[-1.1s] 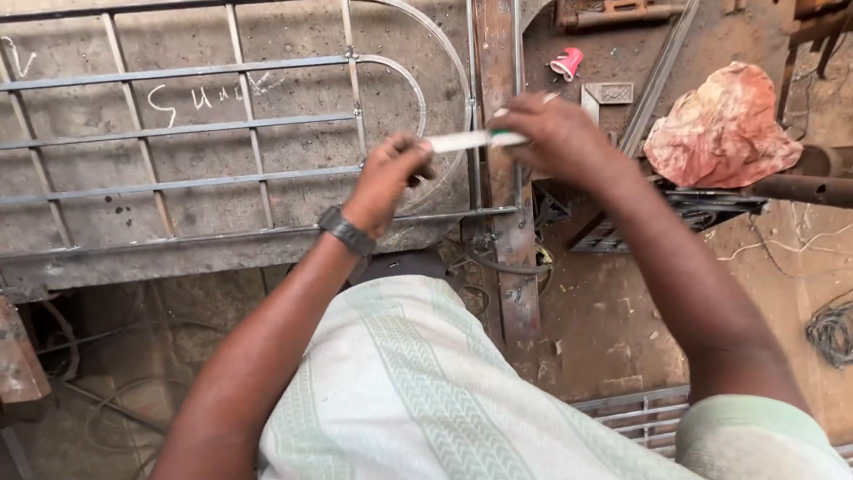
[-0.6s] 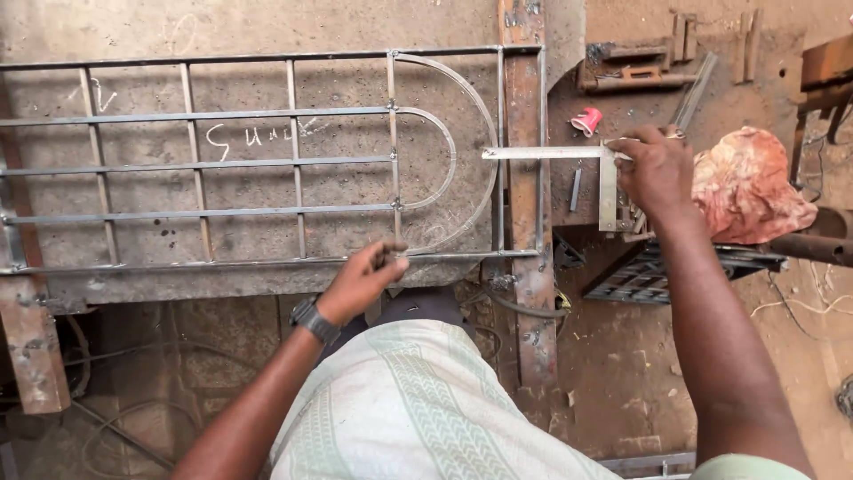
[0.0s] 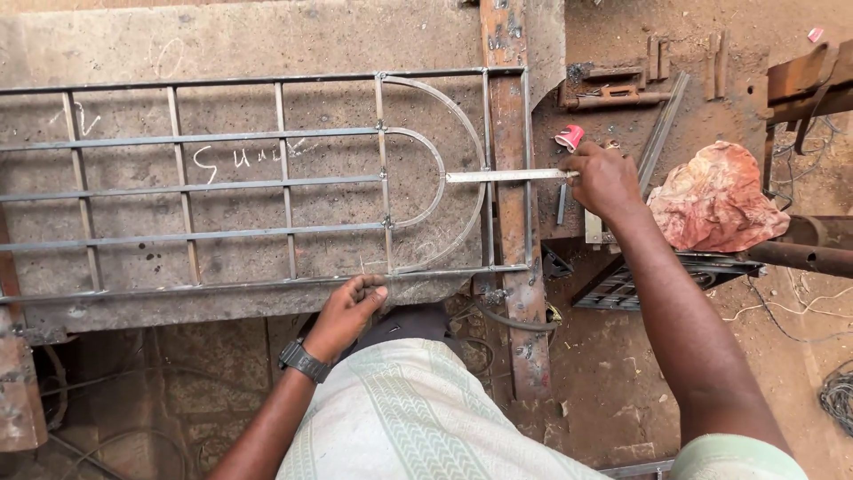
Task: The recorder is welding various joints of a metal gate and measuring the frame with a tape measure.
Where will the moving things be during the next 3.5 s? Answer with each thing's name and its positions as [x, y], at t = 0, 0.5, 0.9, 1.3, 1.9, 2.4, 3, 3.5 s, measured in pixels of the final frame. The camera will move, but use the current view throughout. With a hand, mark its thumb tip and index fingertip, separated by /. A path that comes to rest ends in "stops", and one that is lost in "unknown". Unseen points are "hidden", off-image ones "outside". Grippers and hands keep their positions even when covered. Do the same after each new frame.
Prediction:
white and green tape measure: [581, 171] [583, 170] [600, 169] [566, 201] [563, 192] stops
small U-shaped metal bar: [443, 177] [443, 177] [443, 177] [443, 177] [432, 183] [434, 187] [320, 205] [116, 376]
left hand: [384, 292]/[385, 282] [387, 292]/[388, 284] [395, 292]/[396, 286] [450, 262]/[423, 222] [493, 216]/[433, 186] [492, 215]/[438, 192] [317, 157]/[336, 165] [125, 325]/[170, 327]
right hand: [582, 184]/[566, 170] [580, 185]/[566, 170] [578, 184]/[578, 164] [559, 199]/[576, 187] [507, 234]/[522, 218] [485, 263]/[514, 233] [481, 259]/[505, 229] [427, 263]/[419, 248]

